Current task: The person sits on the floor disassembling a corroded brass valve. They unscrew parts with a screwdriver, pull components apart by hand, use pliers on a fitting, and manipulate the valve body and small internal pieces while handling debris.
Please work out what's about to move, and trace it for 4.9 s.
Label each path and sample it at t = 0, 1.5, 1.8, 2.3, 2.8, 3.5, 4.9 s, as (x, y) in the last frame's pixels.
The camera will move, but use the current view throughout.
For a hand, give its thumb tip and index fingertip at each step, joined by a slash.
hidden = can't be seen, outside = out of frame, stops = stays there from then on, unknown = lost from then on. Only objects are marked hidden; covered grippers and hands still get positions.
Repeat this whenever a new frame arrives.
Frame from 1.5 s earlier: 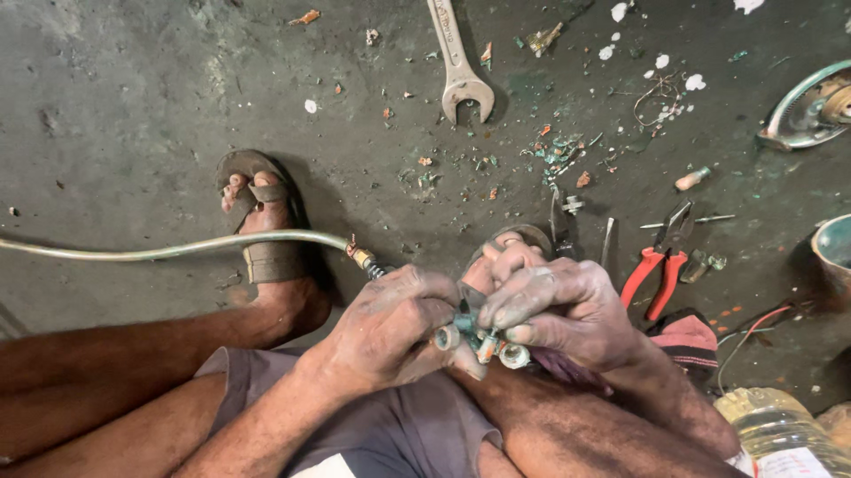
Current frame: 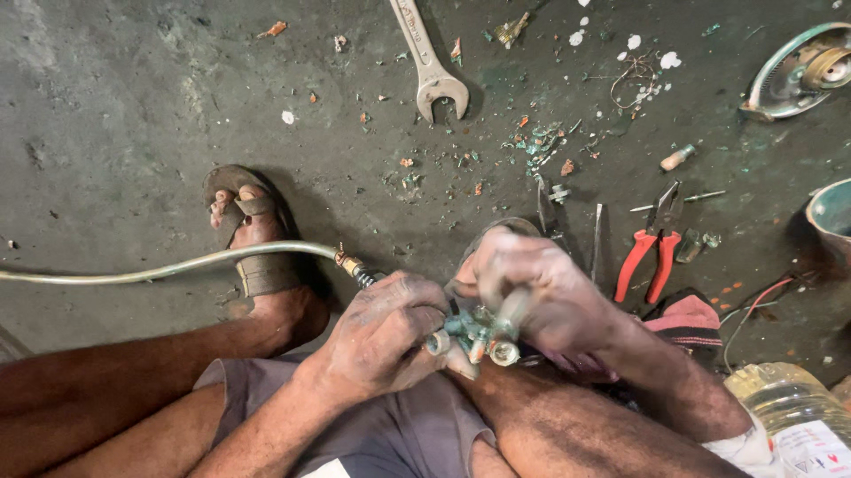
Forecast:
corroded teal valve body on a hose: (472, 337) outside outside hidden hidden hidden outside
red-handled pliers: (656, 239) (656, 239) (656, 239) (656, 239) (437, 356) (468, 360) (492, 358)
left hand: (454, 340)/(437, 316) outside outside unknown
right hand: (475, 326)/(491, 307) outside outside (600, 410)/(613, 384) outside unknown

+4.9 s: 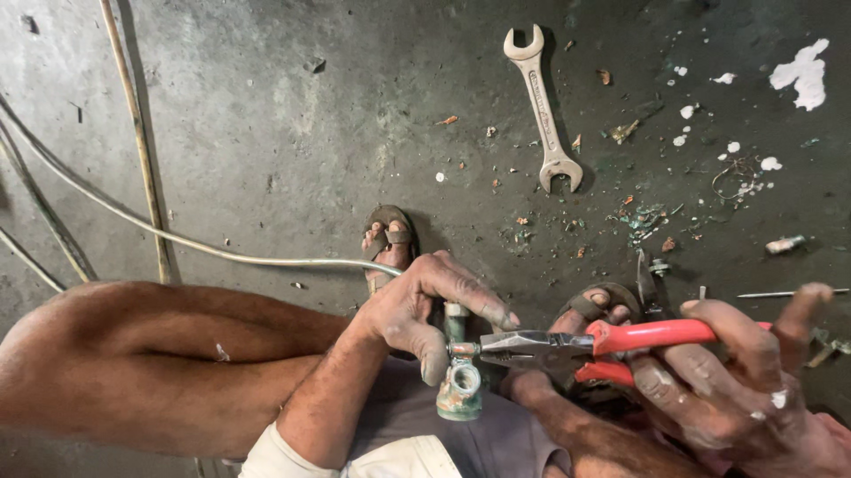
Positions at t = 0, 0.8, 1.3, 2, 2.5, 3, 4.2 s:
corroded teal valve body on a hose: (460, 365) (450, 361) (490, 349) (506, 208) (510, 185) (500, 171) (493, 215)
red-handled pliers: (596, 349) (587, 357) (583, 338) (625, 337) stops
small corroded metal clip piece: (827, 347) (827, 347) (827, 347) (787, 351) (760, 354) (655, 292) (528, 268)
left hand: (420, 380)/(504, 318) (421, 386)/(493, 327) (451, 366)/(491, 304) (492, 234)/(512, 191) (478, 207)/(489, 182) (470, 189)/(489, 171) (477, 249)/(496, 223)
right hand: (638, 364)/(635, 353) (639, 398)/(625, 365) (651, 385)/(667, 372) (807, 325)/(847, 317) (781, 314)/outside (633, 261)/(705, 253) (490, 264)/(521, 241)

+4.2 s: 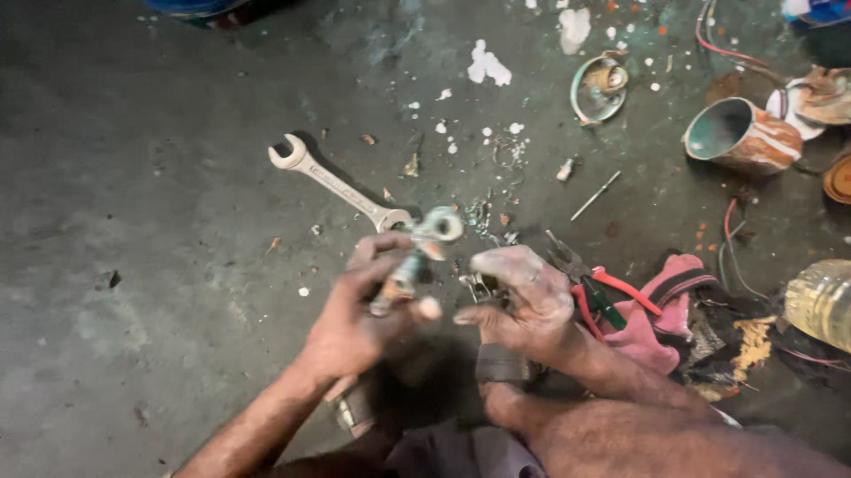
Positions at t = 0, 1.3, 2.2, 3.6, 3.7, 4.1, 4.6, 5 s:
corroded teal valve body on a hose: (418, 259) (464, 285) (392, 213) stops
small corroded metal clip piece: (480, 284) (468, 326) (429, 305) (446, 314) (454, 312) (445, 302) (431, 314) (450, 306)
left hand: (430, 316)/(426, 265) (450, 362)/(444, 299) (448, 331)/(432, 295) (460, 336)/(456, 269) (461, 334)/(448, 259) (450, 321)/(442, 261) (439, 333)/(429, 278) (438, 318)/(447, 266)
right hand: (460, 322)/(478, 265) (471, 334)/(501, 292) (424, 334)/(431, 326) (461, 318)/(455, 313) (463, 306)/(459, 307) (460, 311)/(458, 300) (443, 339)/(437, 323) (471, 311)/(461, 290)

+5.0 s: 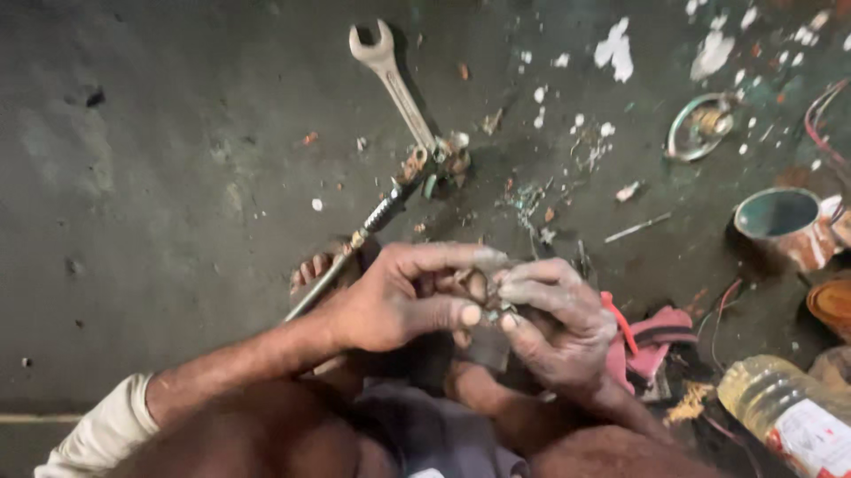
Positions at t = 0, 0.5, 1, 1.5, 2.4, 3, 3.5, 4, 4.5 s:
corroded teal valve body on a hose: (439, 161) (439, 161) (439, 161) (439, 161) (498, 178) (539, 248) (522, 234) (510, 228) (488, 235)
small corroded metal clip piece: (492, 305) (479, 327) (454, 336) (463, 295) (562, 265) (610, 330) (566, 310) (530, 302) hidden
left hand: (472, 313)/(505, 257) (471, 291)/(493, 295) (453, 295)/(469, 306) (454, 265)/(472, 273) (442, 223)/(467, 226) (491, 306)/(493, 286) (490, 288)/(477, 272) (482, 280)/(467, 259) (463, 279)/(454, 240)
right hand: (500, 315)/(506, 290) (468, 356)/(489, 328) (442, 363)/(459, 347) (464, 323)/(478, 275) (577, 287)/(577, 265) (619, 345)/(608, 291) (556, 276)/(548, 255) (525, 267)/(512, 258) (498, 270)/(491, 269)

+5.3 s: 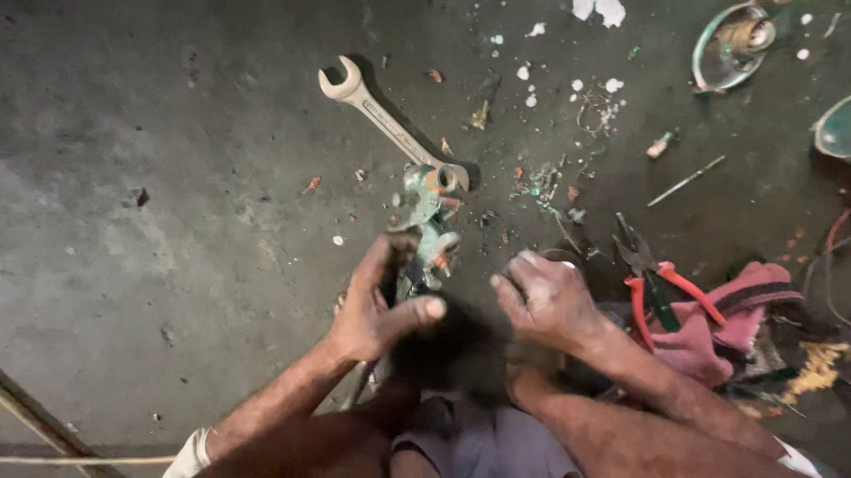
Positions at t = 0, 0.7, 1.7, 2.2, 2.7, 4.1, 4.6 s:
corroded teal valve body on a hose: (431, 223) (471, 219) (481, 216) (488, 221) (493, 252) (515, 286) (512, 289)
dark metal scraper blade: (569, 236) (569, 236) (538, 251) (520, 259) (512, 294) (535, 318) hidden
left hand: (442, 305)/(424, 247) (451, 285)/(462, 263) (481, 274)/(474, 248) (494, 285)/(488, 236) (490, 321)/(479, 263) (491, 371)/(487, 295) (496, 363)/(488, 295)
right hand: (500, 283)/(518, 286) (514, 271)/(511, 255) (594, 264)/(598, 249) (521, 273)/(523, 252) (513, 330)/(509, 323) (533, 344)/(522, 331) (521, 358)/(512, 334)

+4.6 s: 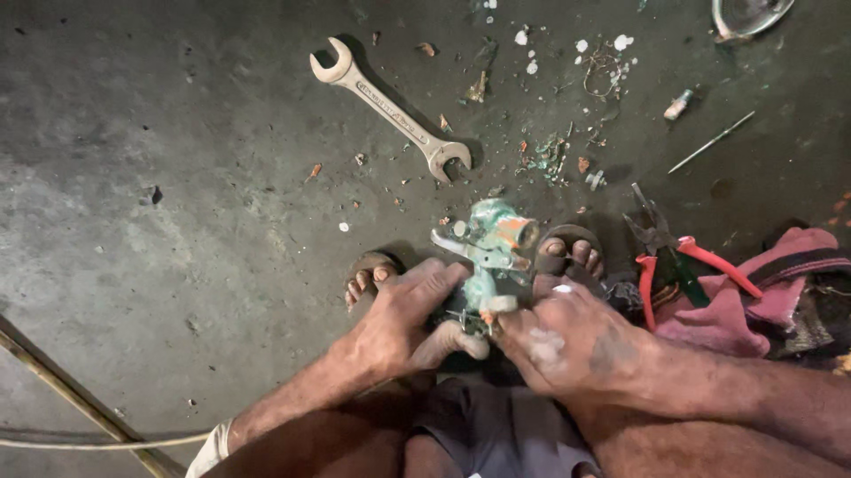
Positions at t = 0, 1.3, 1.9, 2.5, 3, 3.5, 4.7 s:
corroded teal valve body on a hose: (489, 260) (474, 222) (441, 222) (443, 216) (432, 208) (447, 213) (477, 209)
dark metal scraper blade: hidden hidden (499, 254) (513, 257) hidden hidden (541, 240)
left hand: (475, 346)/(465, 269) (476, 315)/(457, 242) (449, 291)/(439, 235) (451, 292)/(439, 261) (444, 279)/(434, 244) (456, 296)/(437, 254) (476, 263)/(451, 235)
right hand: (507, 339)/(495, 313) (514, 300)/(524, 293) (506, 287)/(501, 281) (491, 270)/(495, 252) (502, 266)/(503, 247) (514, 275)/(507, 268) (515, 253)/(499, 266)

